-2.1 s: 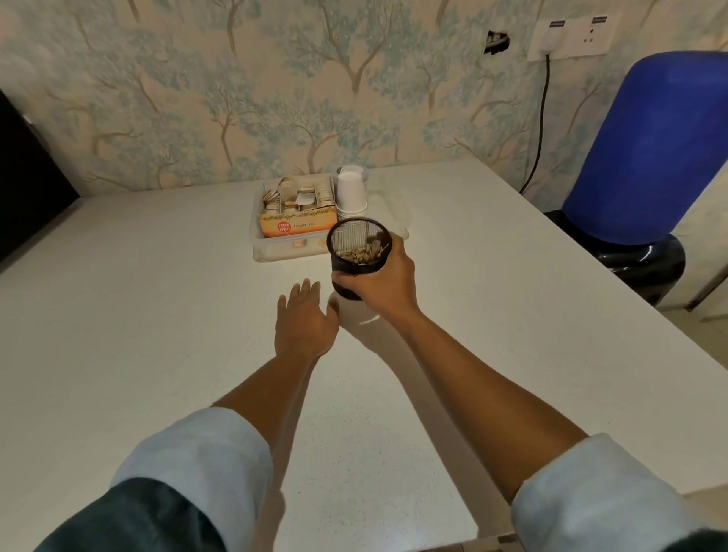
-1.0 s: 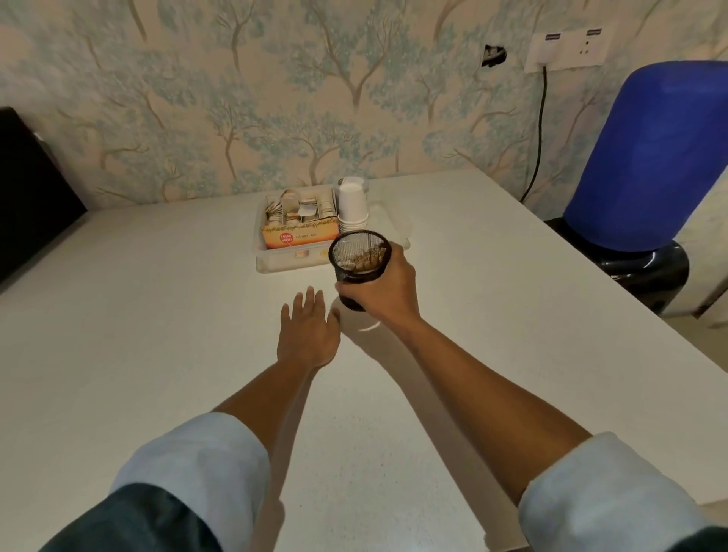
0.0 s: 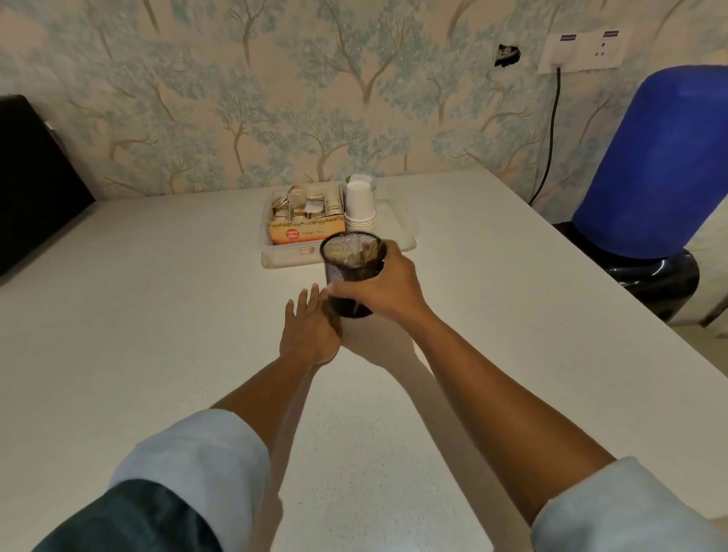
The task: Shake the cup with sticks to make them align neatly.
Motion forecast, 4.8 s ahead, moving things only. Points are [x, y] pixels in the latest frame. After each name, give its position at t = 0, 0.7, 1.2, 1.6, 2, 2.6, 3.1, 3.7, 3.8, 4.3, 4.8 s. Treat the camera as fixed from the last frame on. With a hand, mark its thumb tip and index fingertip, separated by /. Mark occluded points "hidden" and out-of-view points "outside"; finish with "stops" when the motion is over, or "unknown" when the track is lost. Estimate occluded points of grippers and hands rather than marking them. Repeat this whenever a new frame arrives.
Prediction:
black mesh cup: [353, 274] [375, 267] [375, 263] [367, 272] [364, 266] [363, 270] [373, 287] [367, 283] [365, 283] [360, 274] [365, 248]
bunch of wooden stir sticks: [355, 257] [369, 247] [372, 241] [376, 256] [373, 257] [364, 263] [356, 263] [352, 266] [350, 266] [368, 258] [369, 251]
right hand: [330, 284]/[370, 244] [350, 281]/[389, 240] [348, 271]/[391, 239] [342, 282]/[384, 244] [337, 282]/[383, 240] [337, 286]/[381, 244] [348, 294]/[383, 259] [344, 297]/[379, 252] [342, 297]/[376, 251] [339, 292]/[376, 242] [338, 269]/[385, 228]

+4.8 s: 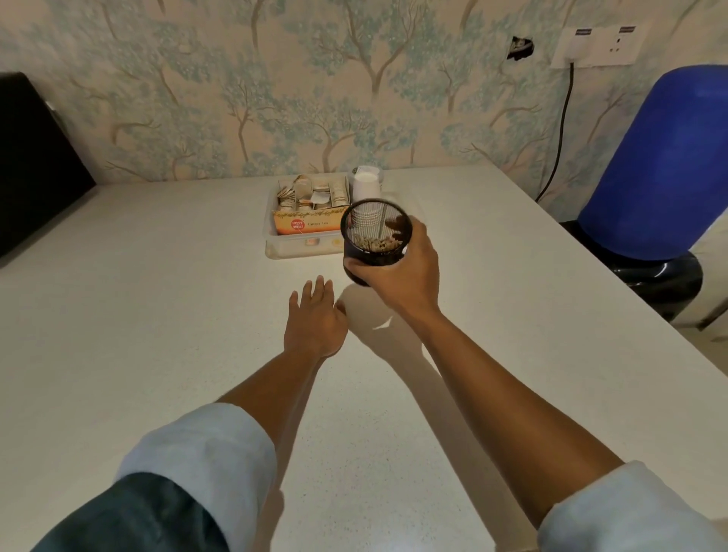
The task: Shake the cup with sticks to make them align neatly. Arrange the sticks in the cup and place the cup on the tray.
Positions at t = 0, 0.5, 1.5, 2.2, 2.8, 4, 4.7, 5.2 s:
black mesh cup: [374, 241] [368, 248] [367, 245] [367, 272] [373, 279] [367, 271] [365, 285] [360, 286]
bunch of wooden stir sticks: [379, 244] [374, 239] [368, 250] [369, 265] [384, 269] [373, 253] [362, 268] [355, 269]
left hand: [337, 301]/[327, 280] [337, 302]/[328, 282] [337, 305]/[328, 278] [341, 302]/[330, 279] [339, 299]/[329, 278] [390, 300]/[343, 258] [400, 305]/[353, 260] [395, 305]/[339, 267]
right hand: [347, 261]/[395, 221] [343, 260]/[388, 217] [340, 267]/[388, 225] [342, 286]/[384, 242] [366, 302]/[382, 251] [353, 288]/[370, 249] [361, 311]/[362, 262] [357, 259]/[363, 232]

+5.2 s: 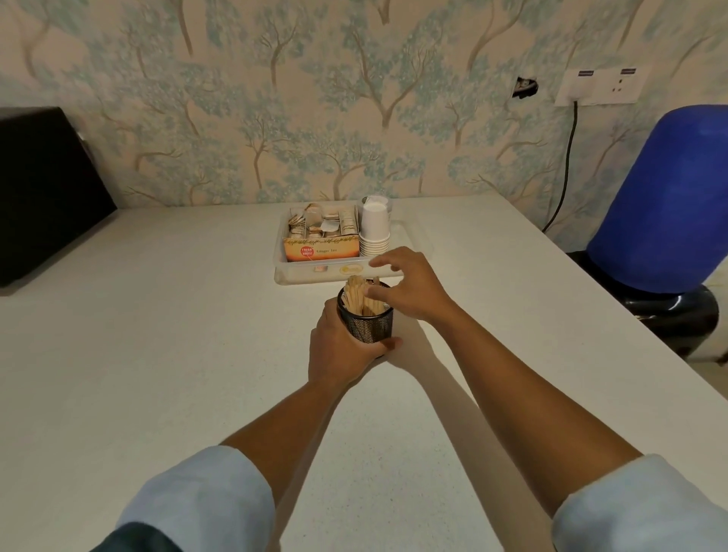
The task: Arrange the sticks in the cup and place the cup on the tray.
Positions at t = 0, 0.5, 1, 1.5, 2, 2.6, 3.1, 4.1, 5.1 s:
right hand: [364, 289]/[371, 262] [344, 299]/[341, 267] [358, 284]/[358, 264] [351, 278]/[347, 266] [360, 273]/[347, 263] [343, 300]/[340, 289] [359, 287]/[352, 280] [366, 303]/[368, 278] [364, 299]/[344, 281]

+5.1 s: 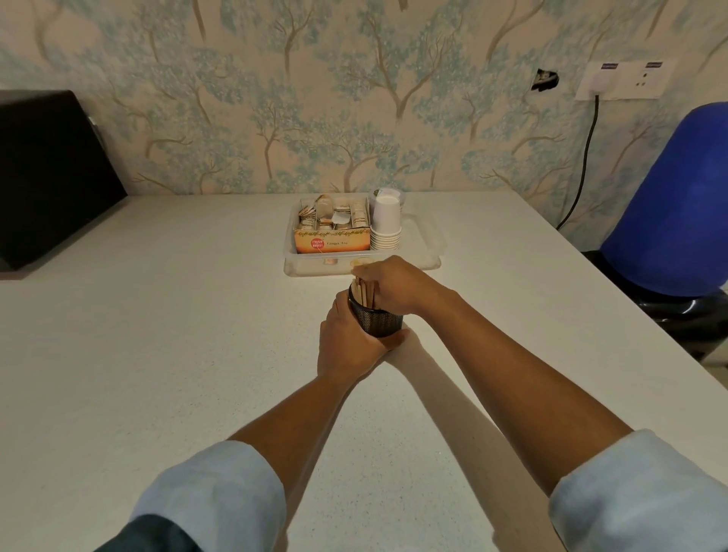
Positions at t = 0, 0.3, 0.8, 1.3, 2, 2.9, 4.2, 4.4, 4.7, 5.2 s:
right hand: [376, 293]/[356, 275] [373, 292]/[347, 277] [391, 295]/[375, 251] [373, 300]/[365, 252] [396, 292]/[389, 257] [388, 280]/[377, 275] [356, 293]/[347, 279] [365, 288]/[356, 280] [369, 287]/[363, 276] [369, 293]/[371, 272]

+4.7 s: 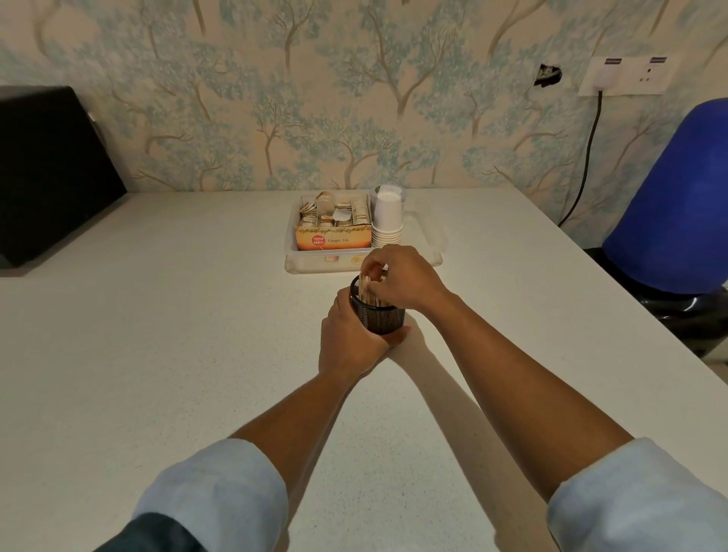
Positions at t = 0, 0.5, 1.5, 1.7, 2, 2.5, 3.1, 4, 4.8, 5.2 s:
black mesh cup: [379, 307] [379, 307] [379, 306] [379, 307] [379, 306] [379, 307] [379, 306] [378, 306] [396, 280] [416, 239]
bunch of wooden stir sticks: [372, 293] [372, 290] [377, 288] [375, 288] [376, 289] [376, 289] [375, 288] [375, 289] [396, 257] [419, 216]
left hand: [413, 328]/[358, 286] [413, 327]/[358, 286] [411, 326]/[357, 285] [412, 326]/[357, 284] [412, 326]/[358, 284] [413, 327]/[358, 285] [412, 328]/[357, 284] [407, 327]/[359, 285] [407, 328]/[371, 298] [394, 319]/[364, 293]
right hand: [370, 284]/[364, 273] [370, 291]/[373, 269] [396, 291]/[402, 263] [397, 293]/[403, 261] [400, 291]/[409, 259] [383, 300]/[400, 263] [380, 298]/[395, 263] [363, 323]/[382, 272] [376, 284]/[398, 252] [392, 235]/[424, 212]

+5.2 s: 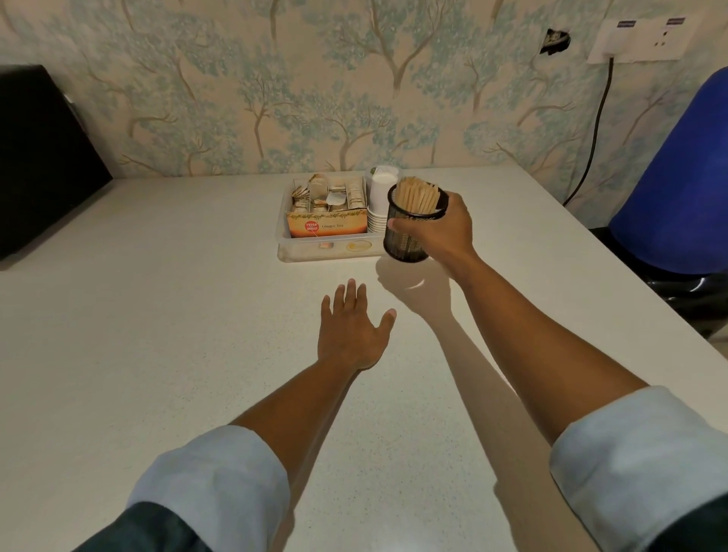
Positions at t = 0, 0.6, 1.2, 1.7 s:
black mesh cup: [413, 224] [419, 188] [415, 198] [416, 217]
bunch of wooden stir sticks: [416, 199] [422, 163] [416, 174] [416, 196]
right hand: [387, 220]/[422, 195] [394, 182]/[437, 162] [391, 192]/[429, 175] [399, 213]/[436, 190]

